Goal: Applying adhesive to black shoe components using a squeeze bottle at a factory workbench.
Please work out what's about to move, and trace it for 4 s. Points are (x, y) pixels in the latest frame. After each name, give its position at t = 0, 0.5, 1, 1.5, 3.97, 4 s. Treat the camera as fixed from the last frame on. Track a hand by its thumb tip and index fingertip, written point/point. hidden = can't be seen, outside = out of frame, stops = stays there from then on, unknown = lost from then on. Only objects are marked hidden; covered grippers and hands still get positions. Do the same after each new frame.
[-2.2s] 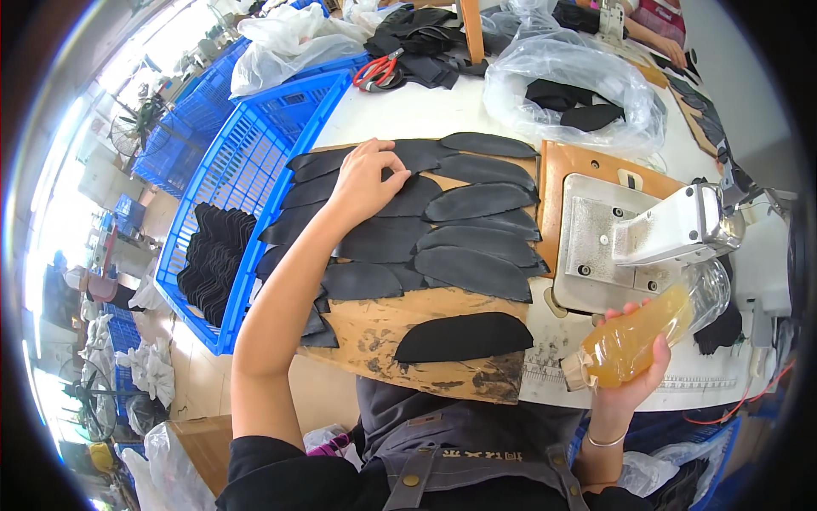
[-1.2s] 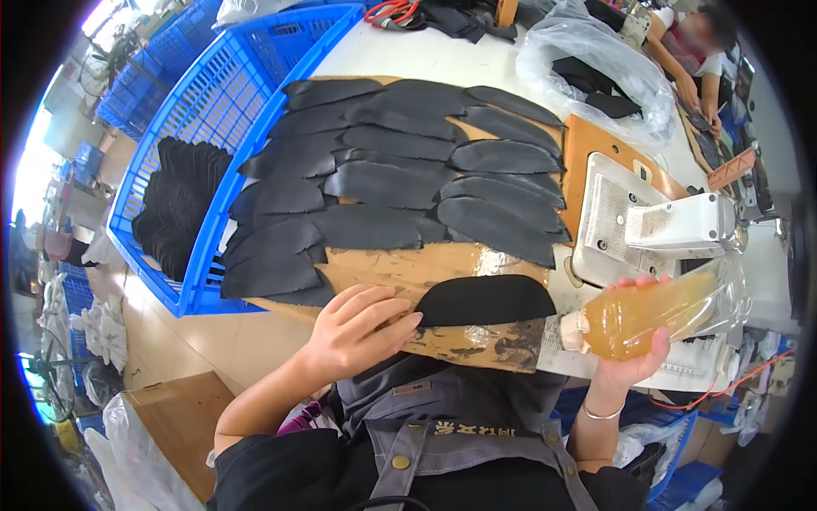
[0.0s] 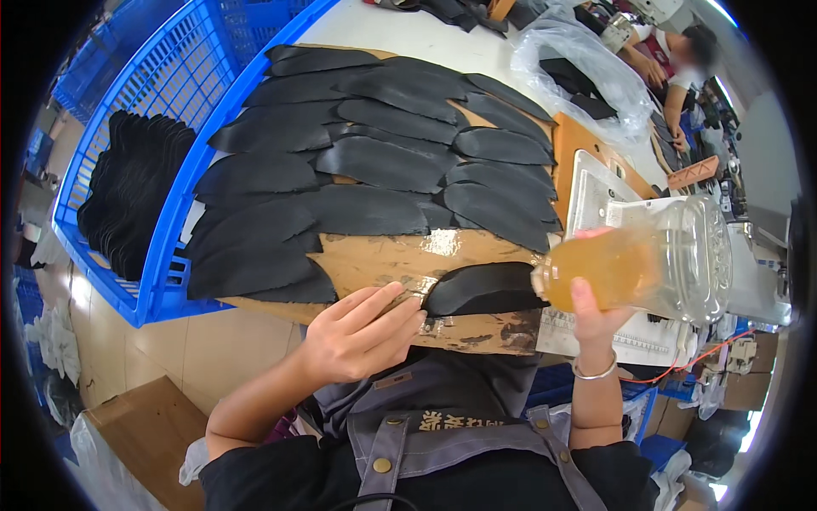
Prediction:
clear squeeze bottle of amber glue: (632, 268) (584, 310) (661, 306) (629, 305) (604, 306) (604, 306)
black curved shoe piece: (483, 289) (483, 289) (483, 289) (514, 289) (403, 122) (402, 123)
left hand: (403, 328)/(414, 317) (387, 329)/(400, 316) (391, 331)/(408, 321) (514, 327)/(530, 271) (415, 127)/(401, 121) (417, 135)/(403, 129)
right hand: (567, 284)/(614, 230) (454, 351)/(495, 249) (592, 298)/(636, 267) (647, 313)/(634, 282) (622, 322)/(597, 275) (623, 321)/(596, 275)

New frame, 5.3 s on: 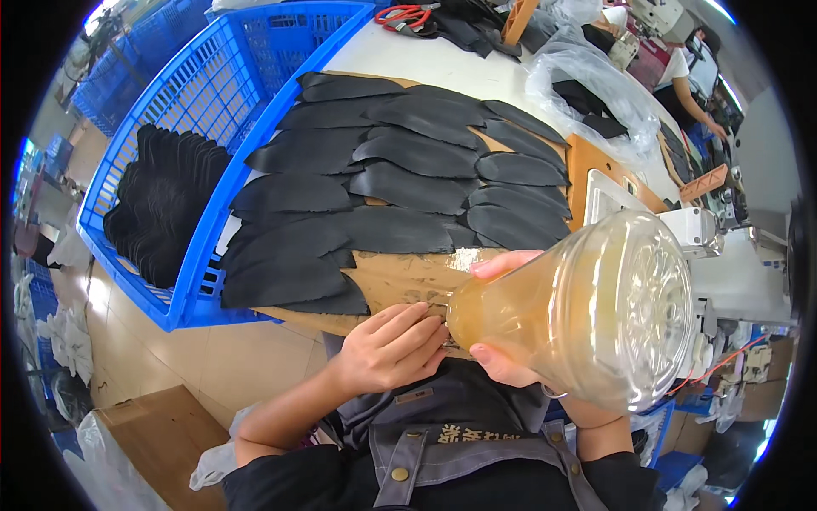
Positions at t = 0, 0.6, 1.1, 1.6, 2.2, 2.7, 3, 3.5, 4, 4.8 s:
clear squeeze bottle of amber glue: (574, 313) (591, 309) (671, 309) (614, 315) (638, 313) (631, 309) (633, 311) (629, 308) (630, 309) (588, 305)
black curved shoe piece: (486, 305) (486, 305) (486, 305) (486, 305) (486, 305) (504, 302) (510, 300) (385, 155) (411, 198) (407, 194)
left hand: (434, 345)/(440, 330) (435, 342)/(446, 330) (424, 338)/(438, 328) (416, 338)/(433, 327) (525, 332)/(539, 281) (529, 306)/(534, 280) (522, 295)/(520, 288) (413, 172)/(409, 169) (432, 220)/(416, 198) (426, 341)/(437, 330)
right hand: (462, 352)/(492, 263) (494, 321)/(536, 241) (628, 312)/(673, 264) (544, 348)/(539, 272) (656, 321)/(639, 289) (652, 312)/(632, 284) (652, 312)/(632, 284) (651, 311)/(632, 283) (652, 312)/(632, 285) (471, 353)/(499, 261)

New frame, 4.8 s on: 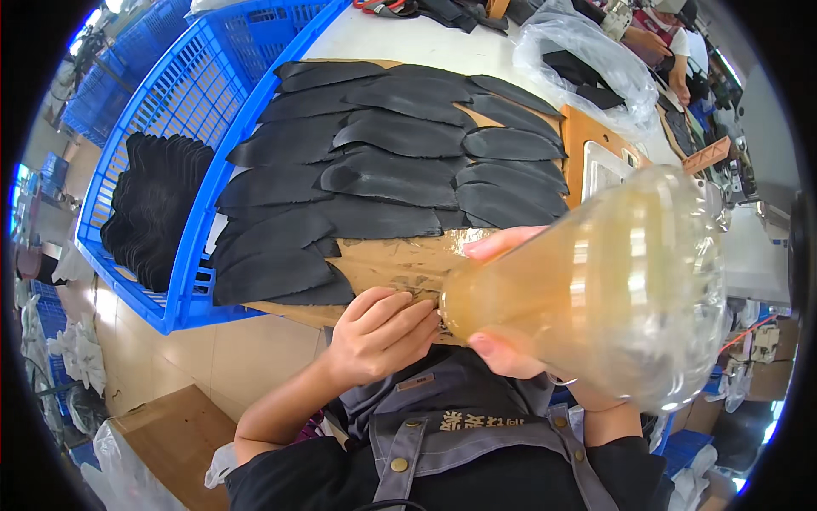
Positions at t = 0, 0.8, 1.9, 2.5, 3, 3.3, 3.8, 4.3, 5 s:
clear squeeze bottle of amber glue: (587, 291) (680, 301) (637, 293) (641, 297) (628, 299) (621, 295) stops
black curved shoe piece: (503, 286) (503, 286) (503, 286) (533, 280) (536, 278) (352, 199) (382, 10) (522, 97) (520, 98)
left hand: (421, 328)/(431, 317) (418, 328)/(433, 318) (532, 313)/(549, 259) (527, 285)/(527, 278) (524, 276)/(524, 269) (336, 205)/(324, 208) outside (535, 114)/(531, 110) (522, 189)/(530, 159)
right hand: (460, 344)/(487, 244) (642, 313)/(682, 251) (659, 298)/(639, 267) (664, 308)/(641, 264) (644, 323)/(614, 267) (641, 311)/(610, 264) (636, 315)/(606, 267) stops

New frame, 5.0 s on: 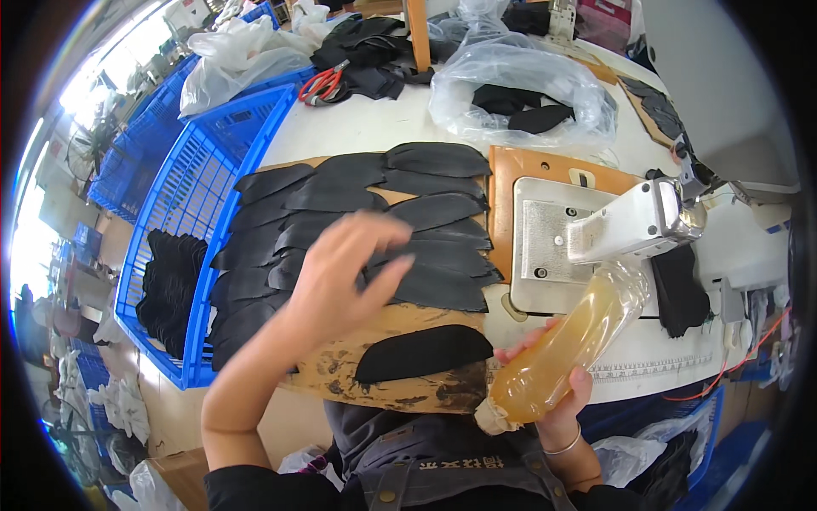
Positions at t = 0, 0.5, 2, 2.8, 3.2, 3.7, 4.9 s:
clear squeeze bottle of amber glue: (566, 347) (530, 352) (367, 395) (595, 343) (591, 342) (545, 346) (549, 345)
black curved shoe piece: (424, 353) (424, 353) (424, 353) (424, 353) (453, 342) (316, 302) (430, 193)
left hand: (403, 267)/(400, 238) (367, 381)/(366, 373) (359, 387)/(360, 381) (460, 378)/(469, 330) (455, 346)/(446, 325) (299, 280)/(280, 291) (398, 276)/(404, 249)
right hand: (579, 368)/(548, 318) (479, 390)/(520, 277) (336, 408)/(358, 328) (620, 353)/(591, 310) (613, 354)/(584, 309) (558, 363)/(526, 313) (571, 356)/(531, 316)

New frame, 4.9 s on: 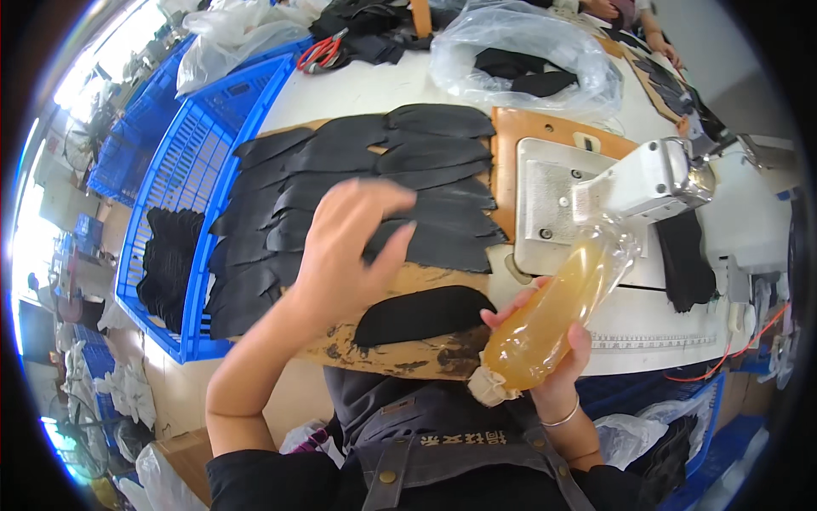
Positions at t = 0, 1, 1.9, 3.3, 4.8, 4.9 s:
clear squeeze bottle of amber glue: (557, 310) (390, 345) (358, 367) (601, 307) (574, 309) (573, 311)
black curved shoe piece: (425, 316) hidden hidden (452, 307) (455, 189) (443, 194)
left hand: (400, 234)/(406, 205) (357, 361)/(358, 346) (349, 370)/(352, 353) (443, 312)/(433, 300) (470, 193)/(452, 176) (455, 181)/(440, 154)
right hand: (580, 323)/(538, 280) (340, 368)/(312, 290) (335, 376)/(337, 296) (628, 325)/(594, 270) (588, 329)/(556, 278) (589, 329)/(557, 278)

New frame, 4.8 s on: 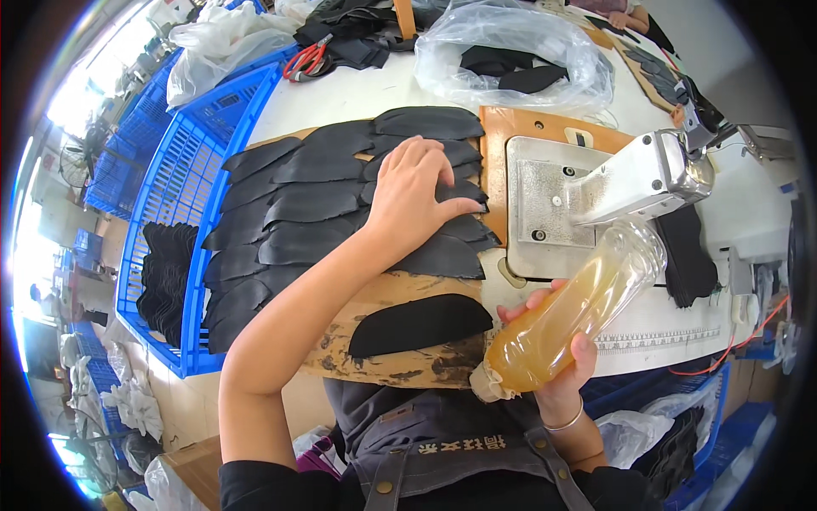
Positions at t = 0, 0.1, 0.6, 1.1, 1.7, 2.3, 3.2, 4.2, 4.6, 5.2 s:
clear squeeze bottle of amber glue: (571, 313) (570, 314) (553, 312) (397, 361) (598, 286) (448, 367) (605, 303) stops
black curved shoe piece: (420, 324) (420, 324) (420, 324) (420, 324) (420, 324) (420, 324) (420, 324) (450, 313) (225, 260) (457, 234)
left hand: (461, 197)/(443, 181) (444, 187)/(427, 160) (362, 363)/(362, 352) (358, 365)/(356, 361) (360, 360)/(358, 356) (356, 362)/(356, 356) (464, 337)/(456, 304) (441, 313)/(431, 308) (216, 268)/(213, 281) (459, 244)/(447, 237)
right hand: (584, 334)/(552, 281) (585, 333)/(553, 281) (552, 350)/(553, 252) (350, 371)/(327, 291) (517, 312)/(567, 245) (383, 379)/(398, 305) (630, 306)/(603, 274) (629, 296)/(598, 270) stops

